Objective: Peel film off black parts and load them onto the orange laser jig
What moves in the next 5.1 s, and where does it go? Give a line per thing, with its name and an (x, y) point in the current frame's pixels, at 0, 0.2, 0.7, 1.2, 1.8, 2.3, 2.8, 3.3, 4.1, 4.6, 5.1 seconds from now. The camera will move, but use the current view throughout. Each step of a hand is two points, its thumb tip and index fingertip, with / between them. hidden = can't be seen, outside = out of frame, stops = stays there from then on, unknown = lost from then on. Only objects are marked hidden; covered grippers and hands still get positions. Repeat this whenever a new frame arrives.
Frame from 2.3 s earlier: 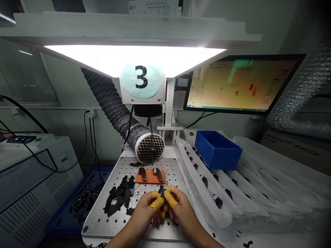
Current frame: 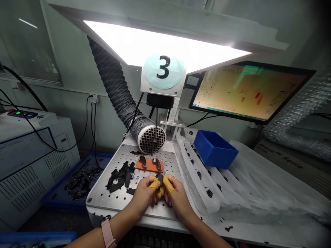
black curved plastic part: (160, 179) (158, 177) (156, 170) (156, 168) (154, 161) (153, 162) (155, 162) (154, 162) (157, 163) stops
black patterned curved part: (157, 163) (157, 163) (157, 163) (157, 163) (157, 163) (157, 163) (157, 163) (157, 163) (162, 176) (178, 117) (179, 111)
left hand: (162, 181)/(159, 187) (160, 180)/(158, 187) (159, 177)/(158, 178) (161, 183)/(163, 188) (161, 186)/(163, 191) (161, 185)/(163, 190) (162, 185)/(163, 189) (161, 184)/(163, 190) (159, 187)/(160, 193) (130, 189)/(135, 190) unknown
right hand: (162, 181)/(163, 185) (164, 175)/(162, 180) (161, 166)/(159, 166) (160, 168)/(159, 163) (158, 162)/(156, 157) (160, 163)/(154, 158) (160, 164)/(157, 156) (160, 164)/(154, 159) (167, 182)/(167, 180) (181, 119)/(179, 122) (181, 113)/(177, 120)

